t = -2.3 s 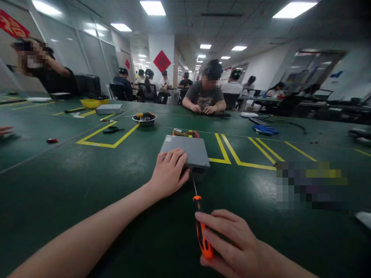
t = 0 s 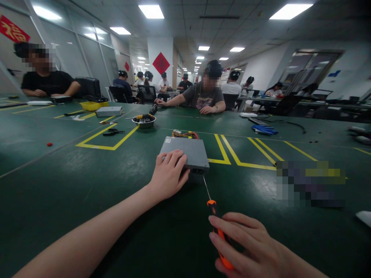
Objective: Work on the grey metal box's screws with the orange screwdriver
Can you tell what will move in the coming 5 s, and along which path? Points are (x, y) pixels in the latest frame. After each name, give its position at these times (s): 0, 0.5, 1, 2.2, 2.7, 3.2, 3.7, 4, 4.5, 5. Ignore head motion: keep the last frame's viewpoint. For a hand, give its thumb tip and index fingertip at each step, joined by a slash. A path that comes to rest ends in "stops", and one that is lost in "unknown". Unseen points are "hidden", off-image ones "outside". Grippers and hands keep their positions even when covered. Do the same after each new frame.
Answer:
right hand: (222, 262)/(213, 242) (226, 254)/(216, 238) (230, 270)/(213, 235) (220, 268)/(216, 232) (221, 269)/(218, 237) (220, 264)/(218, 237) (221, 268)/(213, 233) (223, 277)/(207, 232) (220, 277)/(218, 233) (218, 275)/(213, 233)

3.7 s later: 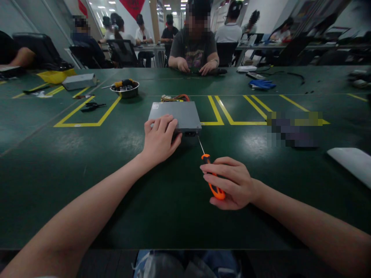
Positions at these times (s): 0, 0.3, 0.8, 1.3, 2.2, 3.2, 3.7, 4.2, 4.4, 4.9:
orange and black screwdriver: (210, 170) (210, 170) (210, 172) (206, 173) (208, 172) (208, 173) (200, 177) (196, 173) (199, 171) (191, 174)
right hand: (211, 202)/(204, 181) (212, 208)/(199, 181) (210, 208)/(209, 180) (208, 207)/(204, 180) (208, 199)/(207, 183) (207, 202)/(206, 181) (203, 205)/(194, 189) (198, 196)/(190, 183) (204, 194)/(194, 179) (196, 200)/(185, 183)

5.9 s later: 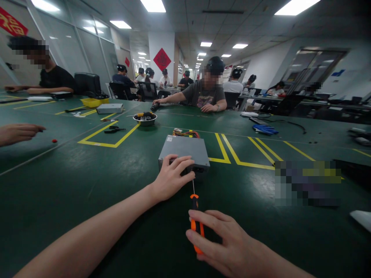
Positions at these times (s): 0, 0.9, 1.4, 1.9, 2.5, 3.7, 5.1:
orange and black screwdriver: (196, 217) (193, 216) (201, 216) (200, 217) (196, 218) (196, 217) (213, 219)
left hand: (189, 176)/(193, 175) (188, 169)/(194, 158) stops
right hand: (204, 250)/(190, 235) (195, 234)/(186, 230) (202, 250)/(194, 234) (207, 254)/(197, 230) (198, 249)/(191, 233) (199, 247)/(194, 231) (212, 249)/(205, 230)

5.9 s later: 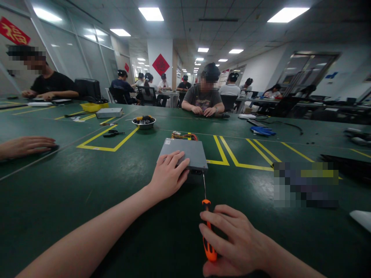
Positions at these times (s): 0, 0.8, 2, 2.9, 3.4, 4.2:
right hand: (208, 276)/(201, 232) (216, 268)/(201, 230) (204, 262)/(205, 236) (203, 264)/(195, 232) (205, 267)/(199, 238) (203, 253)/(193, 230)

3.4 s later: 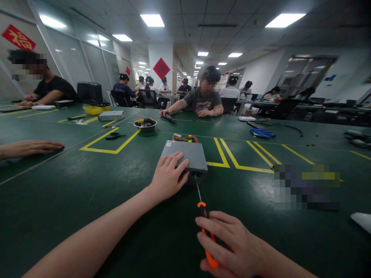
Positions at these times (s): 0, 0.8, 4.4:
left hand: (187, 172)/(188, 163) (186, 172)/(189, 163) (175, 204)/(186, 188)
right hand: (206, 267)/(200, 239) (204, 254)/(194, 231) unknown

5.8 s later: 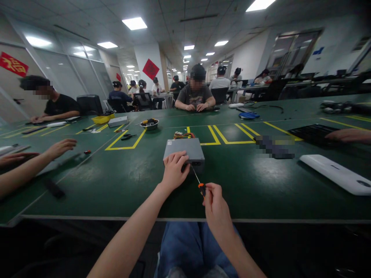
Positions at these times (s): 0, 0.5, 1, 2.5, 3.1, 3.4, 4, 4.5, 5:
orange and black screwdriver: (204, 192) (198, 189) (197, 184) (198, 181) (195, 181) (212, 181) (211, 178) (203, 185) (206, 182)
left hand: (188, 165)/(189, 159) (187, 159)/(189, 154) stops
right hand: (207, 192)/(204, 187) (194, 178)/(195, 181) (193, 173)/(186, 178) (195, 195)/(196, 187) (199, 187)/(192, 184) (207, 186)/(209, 184) (209, 182)/(208, 181) (205, 196)/(199, 183) (204, 194)/(203, 190)

